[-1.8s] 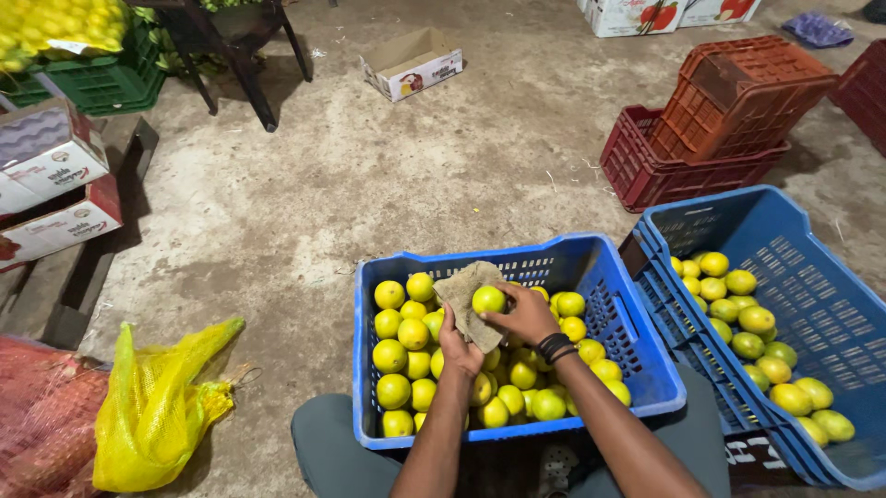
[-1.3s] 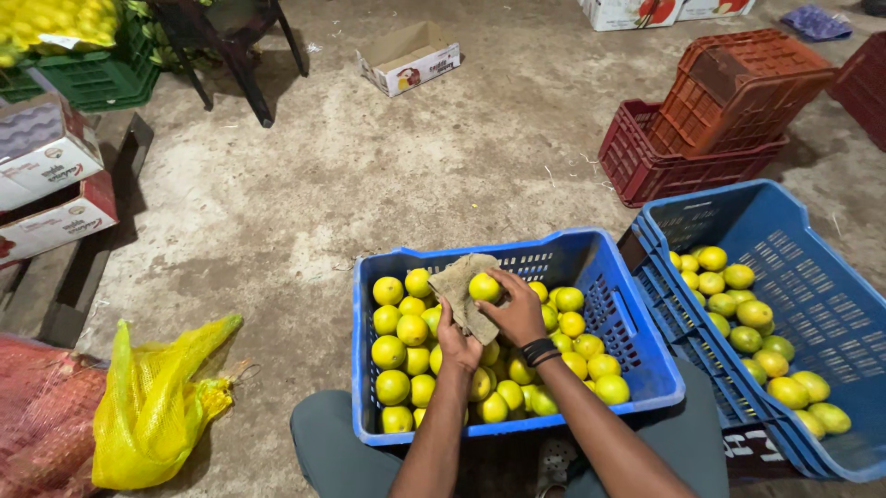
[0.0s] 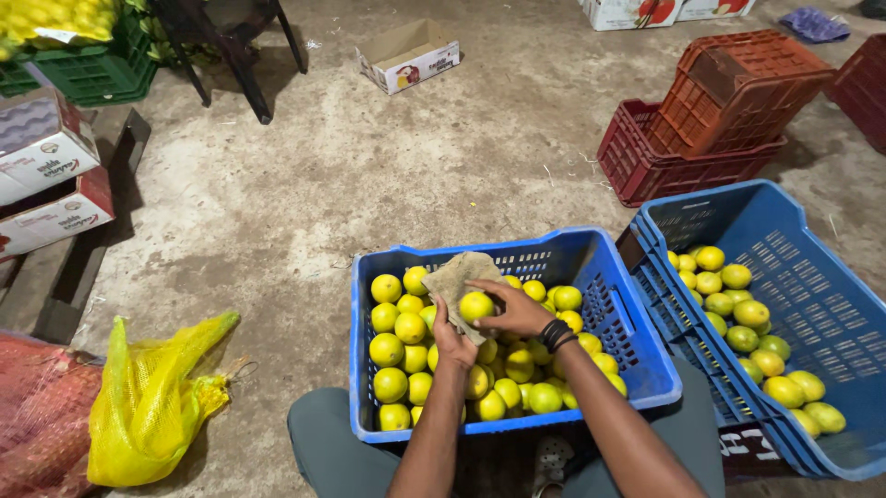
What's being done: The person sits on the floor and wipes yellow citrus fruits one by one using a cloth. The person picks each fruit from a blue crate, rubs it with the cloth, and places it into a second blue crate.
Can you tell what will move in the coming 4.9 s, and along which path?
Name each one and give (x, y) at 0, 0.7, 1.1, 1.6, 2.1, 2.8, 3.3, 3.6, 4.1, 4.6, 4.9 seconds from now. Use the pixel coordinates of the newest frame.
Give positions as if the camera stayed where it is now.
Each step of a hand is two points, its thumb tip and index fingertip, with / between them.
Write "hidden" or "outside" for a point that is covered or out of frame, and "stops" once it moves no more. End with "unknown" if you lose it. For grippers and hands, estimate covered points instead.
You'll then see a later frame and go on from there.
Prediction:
beige burlap cloth: (462, 286) (462, 292) (466, 291) (462, 291) (462, 295) (461, 291) (464, 290) (482, 296) (467, 293) (486, 299) (476, 291)
yellow-green citrus fruit: (476, 307) (476, 296) (480, 304) (480, 293) (479, 288) (476, 296) (481, 305) (527, 270) (481, 305) (650, 233) (722, 283)
left hand: (436, 296)/(460, 282) (442, 298)/(466, 283) (444, 297)/(474, 285) (447, 296)/(470, 285) (443, 296)/(467, 283) (446, 296)/(469, 283) (446, 293)/(471, 284) (450, 297)/(475, 286) (452, 297)/(478, 289) (455, 297)/(478, 286) (440, 296)/(463, 280)
right hand: (478, 327)/(466, 286) (483, 313)/(480, 279) (486, 321)/(475, 284) (479, 312)/(468, 277) (479, 308)/(481, 271) (482, 312)/(474, 277) (480, 322)/(474, 288) (518, 287)/(522, 255) (479, 323)/(477, 282) (635, 247)/(663, 218) (544, 270)/(555, 238)

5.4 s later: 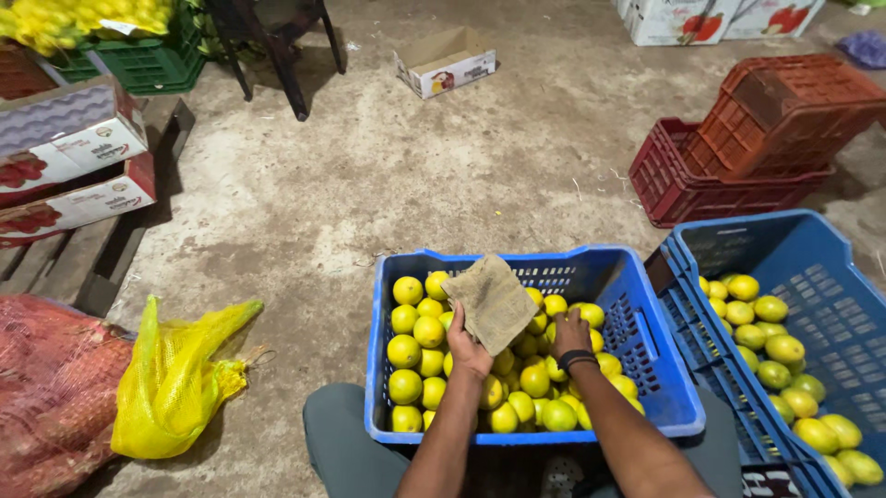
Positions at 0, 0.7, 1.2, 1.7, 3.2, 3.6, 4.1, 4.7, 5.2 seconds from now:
left hand: (458, 304)/(477, 288) (471, 306)/(494, 294) stops
right hand: (556, 338)/(557, 313) (495, 322)/(505, 286) (498, 318)/(512, 287) (503, 309)/(512, 285) (503, 334)/(491, 296) (499, 336)/(497, 301) (498, 336)/(496, 302) (494, 330)/(505, 298) (501, 335)/(498, 304)

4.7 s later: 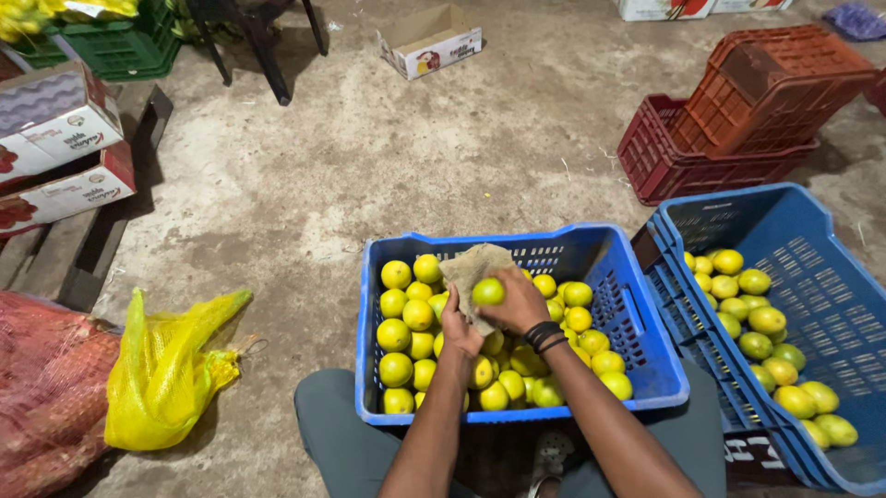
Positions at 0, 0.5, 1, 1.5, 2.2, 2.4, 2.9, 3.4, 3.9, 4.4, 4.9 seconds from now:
beige burlap cloth: (476, 277) (474, 279) (471, 279) (474, 283) (474, 280) (476, 280) (475, 285) (472, 291) (471, 283) (477, 289) (486, 294)
left hand: (451, 284)/(476, 273) (448, 284)/(476, 274) (451, 287)/(476, 275) (455, 286)/(479, 277) (455, 284)/(483, 276) (457, 284)/(483, 277) (459, 286)/(486, 278) (458, 285)/(483, 275) (456, 283)/(483, 276) (463, 286)/(490, 279) (470, 288)/(497, 283)

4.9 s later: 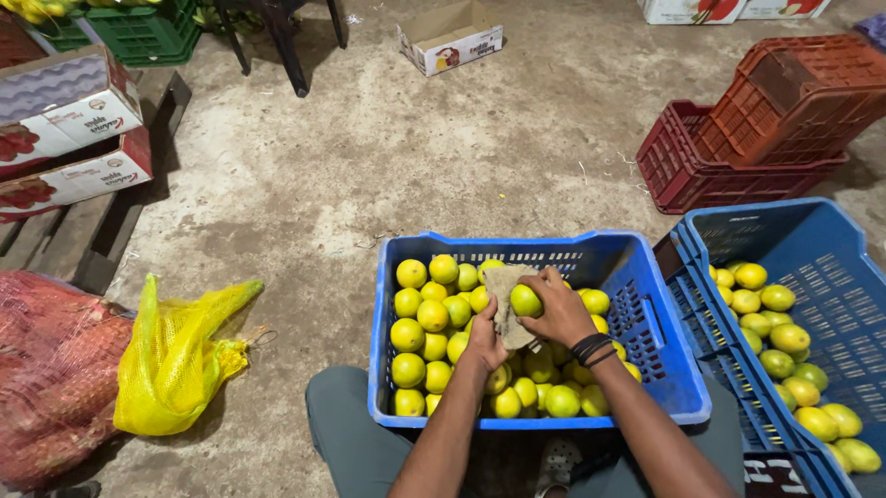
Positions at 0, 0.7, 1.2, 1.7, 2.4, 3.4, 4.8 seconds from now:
greenish citrus fruit: (526, 300) (525, 291) (521, 298) (521, 308) (524, 308) (525, 319) (523, 320)

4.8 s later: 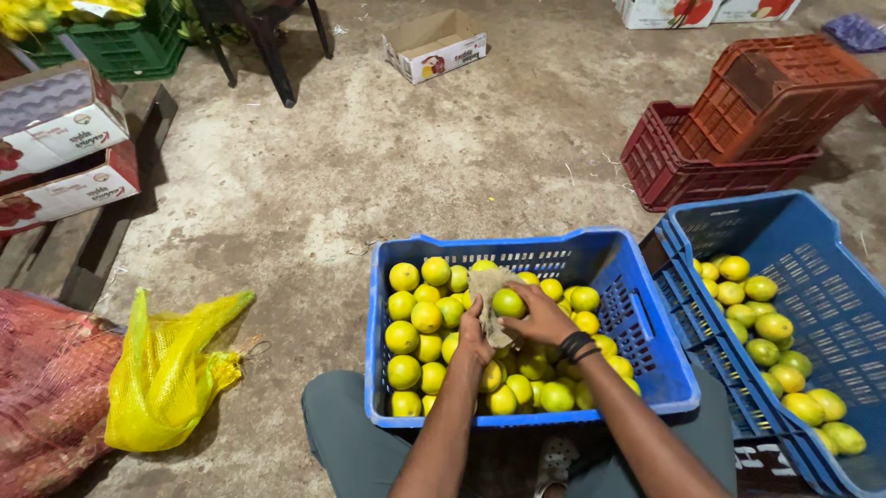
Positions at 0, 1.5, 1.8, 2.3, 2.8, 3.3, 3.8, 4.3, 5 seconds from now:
greenish citrus fruit: (508, 303) (804, 349) stops
yellow citrus fruit: hidden hidden hidden hidden hidden (587, 241) (501, 303) (508, 294) (503, 305)
right hand: (502, 325)/(504, 284) (627, 325)/(652, 298) (551, 353)/(552, 315) (542, 382)/(550, 356) (537, 388)/(523, 353) (572, 260)/(584, 229) (499, 323)/(493, 289) (501, 307)/(509, 278) (500, 313)/(498, 289)

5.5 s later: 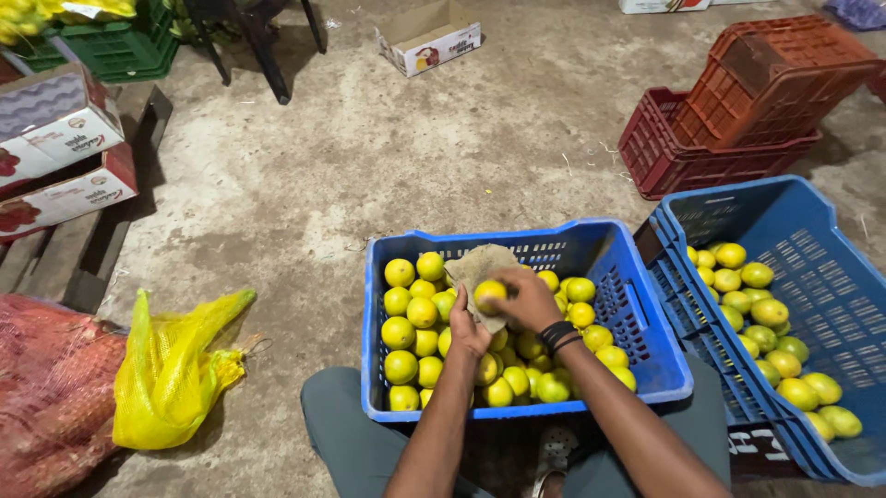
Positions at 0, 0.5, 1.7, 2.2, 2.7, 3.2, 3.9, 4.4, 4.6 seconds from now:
right hand: (488, 301)/(491, 276) (488, 293)/(490, 266) (489, 300)/(500, 268) (489, 301)/(500, 266) (485, 305)/(496, 273) (484, 302)/(496, 267) (486, 310)/(494, 285) (484, 322)/(489, 288) (493, 288)/(506, 266)

